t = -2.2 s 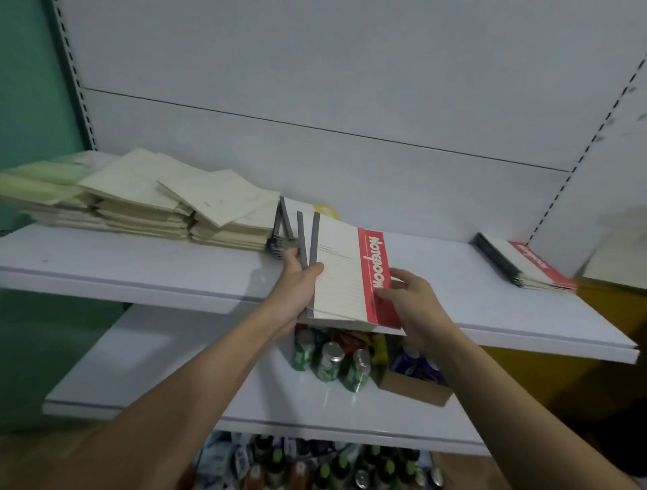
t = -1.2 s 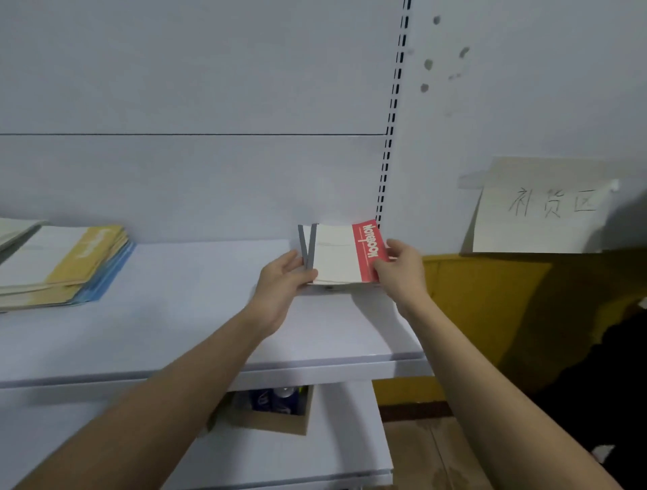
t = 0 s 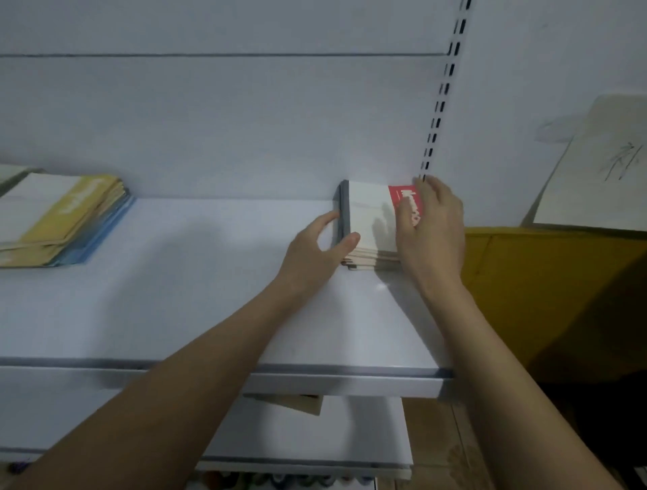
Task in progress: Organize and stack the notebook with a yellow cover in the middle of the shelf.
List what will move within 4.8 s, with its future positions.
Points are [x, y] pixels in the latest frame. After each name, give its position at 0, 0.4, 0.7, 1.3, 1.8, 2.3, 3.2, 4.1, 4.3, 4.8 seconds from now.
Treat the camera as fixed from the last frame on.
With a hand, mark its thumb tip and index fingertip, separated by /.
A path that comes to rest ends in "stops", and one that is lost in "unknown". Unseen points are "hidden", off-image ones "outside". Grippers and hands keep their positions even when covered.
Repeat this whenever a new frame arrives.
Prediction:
yellow-and-white notebooks: [49, 209] [49, 209] [54, 208] [42, 208] outside outside outside outside outside [162, 215]
left hand: [357, 237]/[339, 209] [51, 199]/[60, 190] outside outside outside outside outside outside outside [95, 225]/[109, 206]
right hand: [408, 198]/[418, 178] [113, 190]/[136, 173] outside/[15, 230] outside outside outside/[1, 237] outside outside outside [142, 244]/[184, 213]

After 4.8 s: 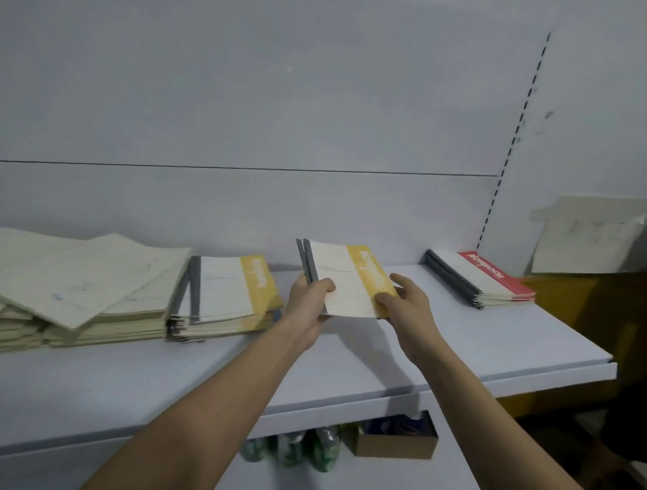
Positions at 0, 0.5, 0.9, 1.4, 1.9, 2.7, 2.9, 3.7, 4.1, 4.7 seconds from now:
yellow-and-white notebooks: [347, 280] [400, 285] [404, 284] [408, 282] stops
yellow-and-white notebooks: [231, 288] [231, 288] [231, 288] [231, 288] [231, 288] [217, 292] [202, 286] [146, 269] [148, 287] [132, 269]
left hand: [332, 288]/[331, 274] [392, 290]/[378, 290] [402, 291]/[382, 276] [403, 289]/[387, 280] [272, 261]/[266, 257] [162, 289]/[168, 316] [165, 267]/[192, 297] [115, 272]/[121, 245] [123, 284]/[132, 260] [97, 273]/[100, 246]
right hand: [382, 298]/[391, 275] [430, 287]/[430, 281] [429, 293]/[428, 284] [431, 291]/[430, 287] [290, 285]/[289, 272] [174, 318]/[195, 328] [167, 287]/[168, 318] [208, 328]/[213, 309] [210, 257]/[225, 286] [205, 282]/[215, 270]

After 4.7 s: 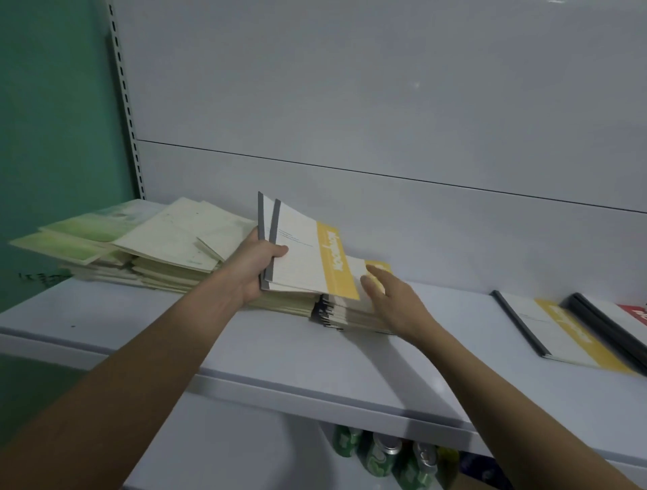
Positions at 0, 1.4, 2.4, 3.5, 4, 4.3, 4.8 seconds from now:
yellow-and-white notebooks: [306, 253] [412, 278] [546, 326] [556, 328] stops
yellow-and-white notebooks: hidden hidden [372, 286] [372, 286] [360, 282] [362, 296] [343, 257]
left hand: [285, 251]/[286, 229] [396, 275]/[391, 260] [544, 334]/[515, 322] [465, 314]/[430, 278] [339, 276]/[319, 262] [329, 270]/[325, 263] [331, 229]/[346, 256]
right hand: [364, 277]/[365, 267] [468, 301]/[476, 296] [588, 349]/[594, 352] [527, 306]/[510, 292] [349, 304]/[358, 279] [347, 336]/[355, 301] [357, 281]/[332, 258]

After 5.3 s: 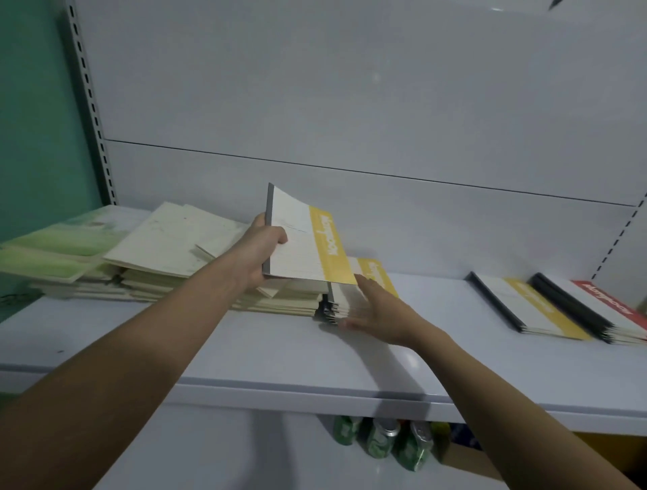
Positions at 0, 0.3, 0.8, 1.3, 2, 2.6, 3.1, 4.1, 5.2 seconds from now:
yellow-and-white notebooks: [305, 238] [299, 249] [299, 244] [321, 257] [301, 258] [359, 258] [437, 271] [526, 302] [527, 304]
left hand: [282, 241]/[282, 216] [275, 248]/[280, 225] [275, 242]/[278, 218] [302, 245]/[308, 242] [272, 255]/[266, 237] [339, 244]/[337, 239] [423, 267]/[408, 259] [538, 311]/[517, 297] [354, 260]/[336, 253]
right hand: [338, 322]/[353, 271] [341, 317]/[349, 298] [357, 315]/[355, 304] [318, 285]/[314, 260] [366, 309]/[360, 297] [368, 297]/[360, 275] [483, 295]/[480, 278] [561, 316]/[552, 322] [373, 308]/[372, 282]

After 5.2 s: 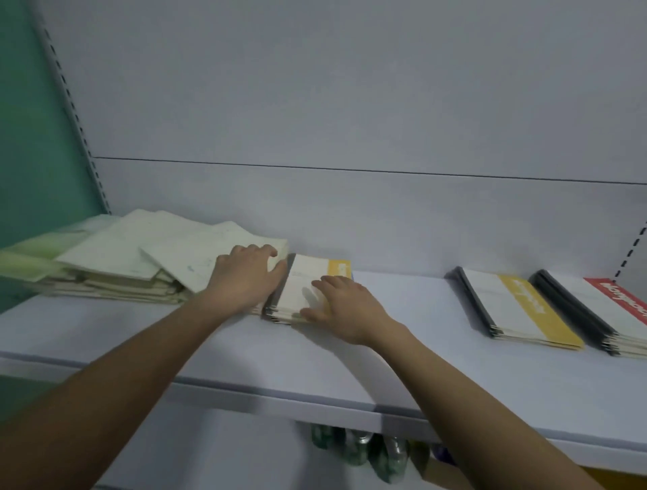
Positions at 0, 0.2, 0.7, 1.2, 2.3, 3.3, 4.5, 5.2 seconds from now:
yellow-and-white notebooks: [313, 283] [313, 280] [304, 294] [280, 250] [250, 241] [288, 263] [488, 304] [487, 304]
left hand: [283, 257]/[275, 252] [266, 262]/[265, 261] [262, 276]/[273, 312] [247, 257]/[255, 243] [225, 252]/[224, 230] [250, 263]/[251, 254] [484, 307]/[473, 294] [495, 299]/[488, 284]
right hand: [302, 307]/[314, 280] [269, 317]/[300, 290] [306, 296]/[300, 282] [288, 317]/[319, 275] [298, 256]/[281, 275] [310, 249]/[304, 248] [538, 319]/[541, 313] [532, 307]/[538, 309]

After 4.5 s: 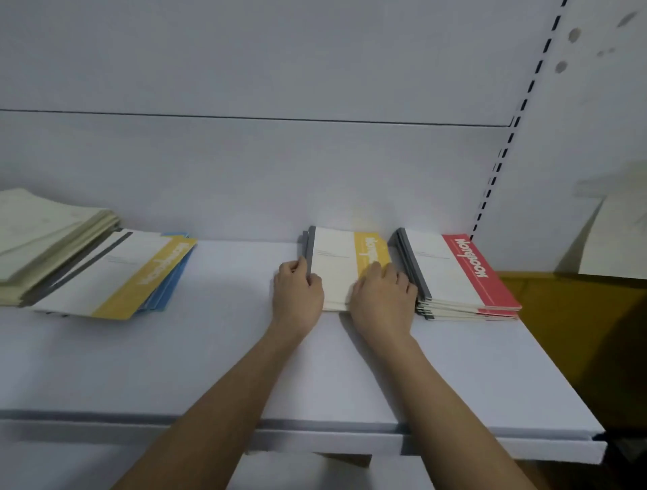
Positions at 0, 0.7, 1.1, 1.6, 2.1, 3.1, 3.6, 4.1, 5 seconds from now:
yellow-and-white notebooks: [347, 268] [347, 268] [345, 263] [377, 267] [377, 267] [377, 267] [377, 267] [377, 267] hidden
yellow-and-white notebooks: [116, 274] [116, 274] [116, 274] [129, 267] [107, 234] [27, 180] [76, 208] [227, 236] [344, 264]
left hand: [310, 277]/[309, 261] [319, 266]/[321, 250] [293, 259]/[294, 246] [19, 231]/[40, 221] outside/[18, 259] outside outside/[33, 196] [154, 229]/[166, 218] [309, 262]/[319, 240]
right hand: [363, 285]/[373, 278] [361, 273]/[373, 273] [338, 252]/[341, 238] [20, 304]/[88, 280] [54, 248]/[39, 276] [85, 274]/[78, 294] [21, 221]/[19, 199] [209, 255]/[248, 237] [364, 269]/[371, 268]

